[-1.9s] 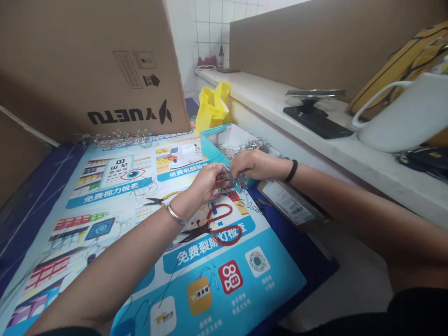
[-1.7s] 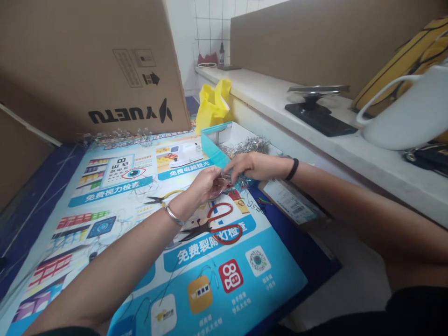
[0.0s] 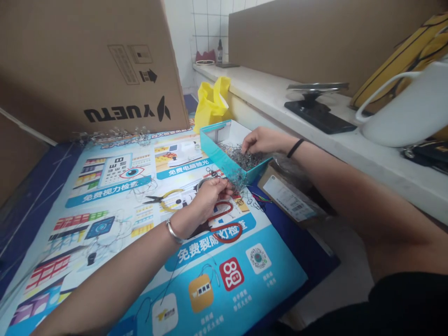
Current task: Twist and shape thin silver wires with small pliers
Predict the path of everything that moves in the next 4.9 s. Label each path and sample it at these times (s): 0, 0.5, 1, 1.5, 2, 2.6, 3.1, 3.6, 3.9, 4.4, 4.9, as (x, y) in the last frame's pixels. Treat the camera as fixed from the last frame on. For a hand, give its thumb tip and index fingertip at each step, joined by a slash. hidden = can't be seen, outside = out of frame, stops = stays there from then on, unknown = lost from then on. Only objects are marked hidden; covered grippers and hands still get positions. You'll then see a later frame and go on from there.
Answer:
tangled bunch of silver wires: (243, 161) (246, 155) (247, 154) stops
thin silver wire piece: (232, 189) (238, 200) (238, 205) (203, 246) (168, 265) (150, 260) (149, 261) (157, 253) (145, 256) (150, 253) (147, 256)
left hand: (232, 180)/(230, 188) (241, 197)/(239, 209) (239, 211)/(240, 220) (201, 246)/(208, 250) (162, 271)/(169, 265) (143, 264)/(149, 264) (144, 270)/(149, 271) (151, 263)/(153, 259) (137, 261)/(146, 258) (137, 260)/(147, 260) (140, 260)/(147, 259)
right hand: (251, 154)/(243, 156) (248, 139)/(241, 139) (242, 160)/(228, 157) (230, 193)/(235, 193) (224, 207)/(228, 210) (217, 210)/(220, 214) (161, 227)/(169, 228) (161, 234)/(161, 237) (146, 253)/(150, 254) (158, 254)/(153, 260) (145, 263)/(153, 256)

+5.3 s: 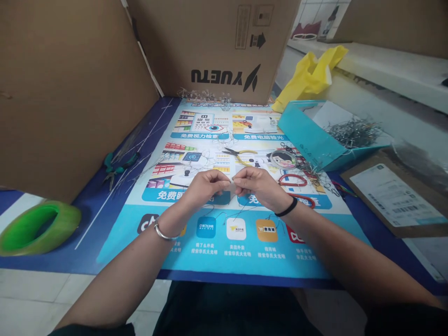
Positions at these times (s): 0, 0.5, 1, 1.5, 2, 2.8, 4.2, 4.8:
thin silver wire piece: (232, 182) (233, 184) (232, 183) (234, 184) (233, 184) (230, 185) (228, 185) (221, 176)
left hand: (231, 184)/(228, 184) (234, 187)/(229, 187) (234, 187)/(230, 188) (235, 185)/(231, 189) (236, 184)/(234, 190) (230, 185)/(228, 188) (228, 186)/(225, 190) (223, 174)/(219, 178)
right hand: (234, 181)/(236, 182) (236, 183)/(237, 183) (235, 184)/(237, 184) (237, 182)/(238, 183) (236, 182)/(237, 186) (230, 183)/(235, 187) (232, 188)/(232, 191) (249, 165)/(247, 159)

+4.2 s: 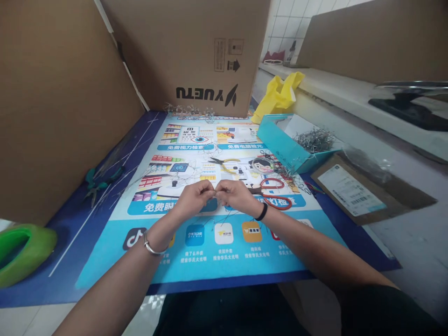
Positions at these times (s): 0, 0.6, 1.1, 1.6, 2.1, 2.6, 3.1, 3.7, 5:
yellow-handled pliers: (223, 162) (223, 162) (223, 163) (228, 167) (236, 182) (237, 186) (235, 185) (222, 199) (224, 199)
thin silver wire piece: (215, 191) (208, 183) (208, 180) (210, 179) (221, 183) (227, 191) (223, 191) (209, 184) (210, 185)
left hand: (215, 192)/(212, 197) (209, 182)/(206, 185) (206, 179)/(202, 184) (207, 180)/(203, 185) (215, 183)/(213, 188) (225, 192)/(223, 194) (218, 189)/(217, 192) (206, 181)/(206, 187) (207, 182)/(207, 187)
right hand: (218, 195)/(218, 197) (234, 172)/(232, 167) (228, 167)/(227, 163) (230, 170)/(231, 174) (228, 193)/(231, 193) (228, 195)/(231, 201) (231, 194)/(231, 202) (224, 205)/(224, 218) (225, 204)/(225, 218)

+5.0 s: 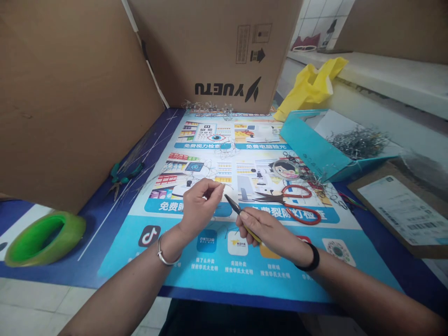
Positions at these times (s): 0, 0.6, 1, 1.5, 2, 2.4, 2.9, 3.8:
right hand: (240, 213)/(239, 228) (239, 213)/(240, 230) (238, 215)/(243, 231) (237, 218)/(245, 230) (238, 216)/(248, 227) (238, 217)/(246, 228) (242, 211)/(246, 224) (243, 208)/(246, 223)

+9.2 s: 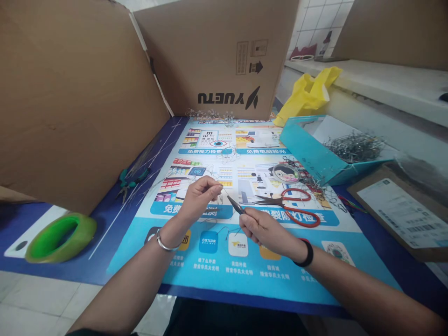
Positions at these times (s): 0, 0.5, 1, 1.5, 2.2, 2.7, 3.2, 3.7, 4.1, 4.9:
yellow-handled pliers: (242, 211) (243, 211) (251, 200) (252, 199) (259, 196) (264, 194) (262, 196) (258, 210) (257, 212) (256, 217)
thin silver wire piece: (225, 189) (216, 185) (209, 191) hidden hidden hidden hidden hidden hidden hidden
left hand: (222, 187)/(218, 190) (215, 184)/(210, 189) (208, 192)/(206, 197) (206, 191)/(205, 194) (200, 191)/(200, 197) (192, 198)/(191, 203) (201, 199)/(196, 203) (205, 209)/(206, 214) (199, 196)/(198, 201) (201, 198)/(205, 201)
right hand: (240, 215)/(245, 229) (241, 214)/(245, 227) (249, 206)/(249, 217) (250, 205)/(248, 215) (253, 201)/(253, 207) (254, 198)/(256, 204) (259, 204)/(262, 204) (260, 213)/(261, 210) (262, 212)/(262, 212) (265, 216)/(263, 218)

